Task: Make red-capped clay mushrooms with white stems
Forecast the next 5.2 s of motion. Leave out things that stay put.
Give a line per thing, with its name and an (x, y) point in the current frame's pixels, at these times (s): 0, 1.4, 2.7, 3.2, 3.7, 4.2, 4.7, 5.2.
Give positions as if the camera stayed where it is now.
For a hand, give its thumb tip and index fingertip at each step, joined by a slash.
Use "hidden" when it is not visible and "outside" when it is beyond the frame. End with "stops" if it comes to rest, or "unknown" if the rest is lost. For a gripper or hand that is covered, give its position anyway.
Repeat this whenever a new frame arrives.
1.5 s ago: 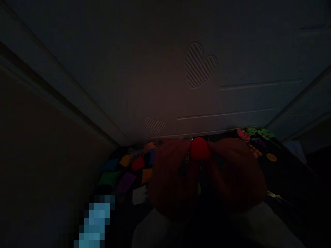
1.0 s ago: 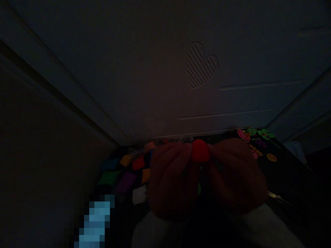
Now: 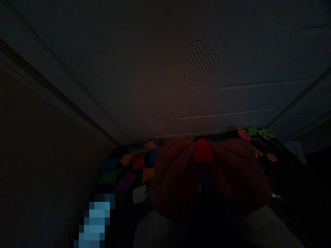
red clay piece: (203, 151) (199, 146) (202, 147) (201, 137) (193, 139) (196, 137) (196, 137) (199, 137)
left hand: (195, 156)/(200, 153) (193, 149)/(190, 143) unknown
right hand: (208, 158)/(206, 151) (202, 154)/(206, 140) (206, 153)/(206, 144) (204, 141)/(203, 134) (206, 142)/(205, 131) (197, 150)/(197, 142) (199, 149)/(199, 143) (200, 149)/(200, 144)

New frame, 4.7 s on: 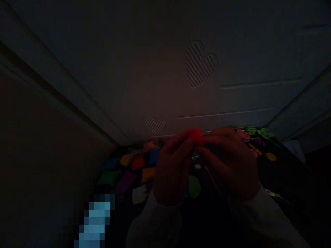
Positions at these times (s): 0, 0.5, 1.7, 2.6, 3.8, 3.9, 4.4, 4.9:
red clay piece: (196, 136) (198, 136) (203, 139) (205, 140) (205, 142) (205, 142) (205, 142) (201, 141)
left hand: (192, 139)/(191, 131) (196, 140)/(193, 131) (197, 150)/(186, 132) (199, 151)/(196, 140) (197, 151)/(199, 139) (198, 151)/(200, 140) (199, 152)/(200, 139) (198, 149)/(192, 132)
right hand: (199, 148)/(199, 142) (200, 148)/(200, 143) (204, 147)/(204, 144) (207, 148)/(202, 142) (208, 148)/(202, 146) (209, 148)/(203, 146) (209, 149)/(204, 146) (210, 152)/(199, 143)

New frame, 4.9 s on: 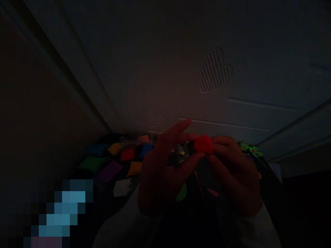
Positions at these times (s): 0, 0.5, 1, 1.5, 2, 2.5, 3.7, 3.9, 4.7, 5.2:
red clay piece: (203, 145) (204, 149) (205, 150) (205, 151) (206, 151) (207, 150) (213, 156) (210, 155) (204, 148) (203, 148)
left hand: (198, 152)/(197, 134) (197, 156)/(202, 138) (198, 158)/(203, 132) (198, 160)/(198, 127) (198, 160)/(194, 125) (198, 159)/(194, 125) (200, 165)/(210, 152) (204, 166)/(212, 154) (200, 158)/(203, 144) (200, 155)/(203, 144)
right hand: (209, 158)/(201, 146) (209, 159)/(201, 151) (209, 159)/(206, 151) (209, 160)/(206, 150) (212, 159)/(207, 151) (212, 159)/(208, 152) (219, 149)/(214, 153) (215, 148)/(212, 155) (210, 156)/(207, 153) (205, 159)/(204, 151)

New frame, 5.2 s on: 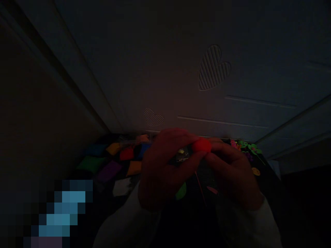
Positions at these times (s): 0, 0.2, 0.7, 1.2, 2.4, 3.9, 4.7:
red clay piece: (202, 146) (204, 147) (206, 152) (205, 151) (207, 146) (205, 149) (202, 150)
left hand: (199, 153)/(202, 142) (193, 144)/(199, 137) (198, 146)/(204, 150) (195, 144)/(210, 153) (201, 154)/(209, 140) (201, 154)/(207, 145) (196, 159)/(204, 146)
right hand: (204, 156)/(203, 149) (209, 155)/(206, 148) (214, 159)/(209, 153) (214, 158)/(208, 151) (209, 149)/(206, 147) (208, 153)/(204, 150) (206, 157)/(203, 151)

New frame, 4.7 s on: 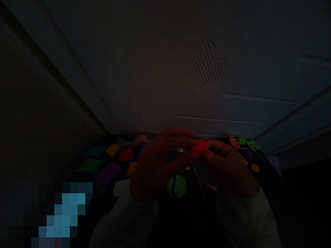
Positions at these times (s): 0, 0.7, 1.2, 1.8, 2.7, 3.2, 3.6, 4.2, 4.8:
left hand: (194, 157)/(201, 144) (197, 157)/(200, 143) (200, 158)/(200, 143) (200, 156)/(201, 143) (197, 152)/(200, 141) (197, 148)/(198, 140) (195, 147)/(196, 137) (194, 143)/(193, 137) (194, 145)/(201, 138)
right hand: (203, 154)/(200, 149) (204, 152)/(200, 147) (202, 151)/(199, 147) (203, 150)/(198, 148) (203, 149)/(199, 151) (202, 152)/(199, 149) (201, 152)/(198, 148) (200, 150)/(197, 146) (205, 145)/(200, 147)

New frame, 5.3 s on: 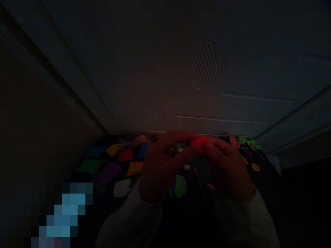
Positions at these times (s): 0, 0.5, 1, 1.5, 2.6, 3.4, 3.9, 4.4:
red clay piece: (199, 143) (200, 143) (201, 149) (198, 143) (205, 142) (193, 140) (199, 143) (201, 145)
left hand: (197, 147)/(197, 137) (195, 143)/(196, 138) (194, 145)/(196, 139) (194, 143)/(195, 134) (197, 152)/(205, 139) (187, 146)/(188, 133) (188, 149)/(192, 141) (191, 151)/(190, 141)
right hand: (204, 144)/(198, 145) (201, 151)/(199, 147) (206, 148)/(200, 150) (198, 155)/(197, 143) (206, 147)/(211, 139) (198, 154)/(202, 138) (204, 150)/(210, 139) (204, 152)/(210, 138)

